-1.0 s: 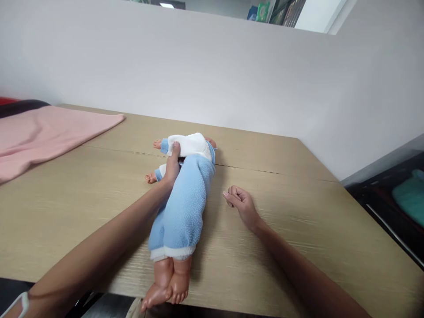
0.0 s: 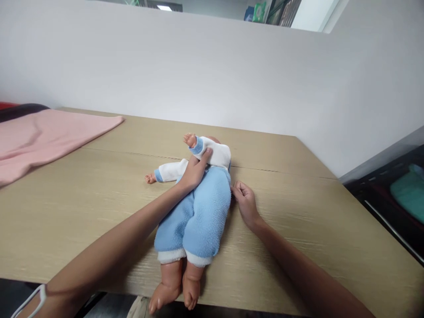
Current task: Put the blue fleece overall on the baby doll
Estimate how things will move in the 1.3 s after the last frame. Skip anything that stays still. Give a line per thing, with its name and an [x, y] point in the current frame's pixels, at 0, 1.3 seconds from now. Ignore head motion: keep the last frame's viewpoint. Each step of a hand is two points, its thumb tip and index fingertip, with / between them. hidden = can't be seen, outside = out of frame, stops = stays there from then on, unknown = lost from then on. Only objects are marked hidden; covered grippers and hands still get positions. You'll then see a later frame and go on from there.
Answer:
left hand: [212, 146]/[212, 146] [182, 161]/[177, 162]
right hand: [228, 184]/[240, 196] [245, 173]/[238, 172]

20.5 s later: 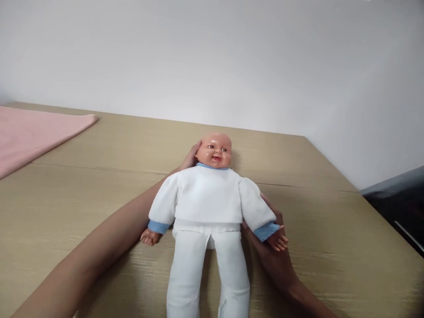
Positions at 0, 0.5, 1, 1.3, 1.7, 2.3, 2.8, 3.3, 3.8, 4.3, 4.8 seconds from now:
baby doll: [209, 215] [207, 205] [205, 208] [205, 207] stops
left hand: [202, 138]/[217, 145] [204, 141]/[215, 148] [205, 142]/[216, 151] [204, 141]/[214, 151] [206, 141]/[215, 150] [189, 148]/[190, 151] unknown
right hand: [244, 216]/[258, 194] [245, 226]/[253, 200] [244, 226]/[250, 203] [244, 227]/[245, 204] [239, 222]/[243, 204] [238, 224]/[251, 197] outside outside outside unknown

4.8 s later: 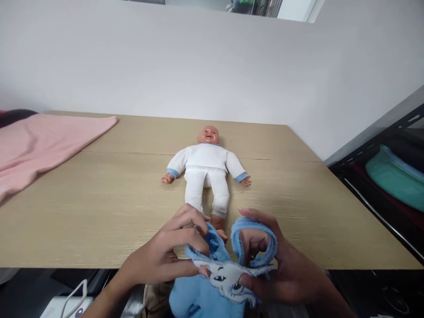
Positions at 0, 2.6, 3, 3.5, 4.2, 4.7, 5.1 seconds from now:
blue fleece overall: [215, 283] [209, 245] [206, 241] [204, 237] [203, 235] [199, 227] [200, 220]
left hand: [211, 273]/[209, 259] [178, 262]/[198, 248] [185, 231]/[200, 229] [189, 231]/[187, 220] [190, 234]/[188, 226] [185, 230]/[184, 210] [185, 216]/[188, 207]
right hand: [242, 283]/[234, 230] [244, 312]/[192, 254] [203, 242]/[194, 221] [204, 231]/[199, 218] [205, 232]/[198, 209] [206, 225]/[200, 211] [202, 218]/[202, 212]

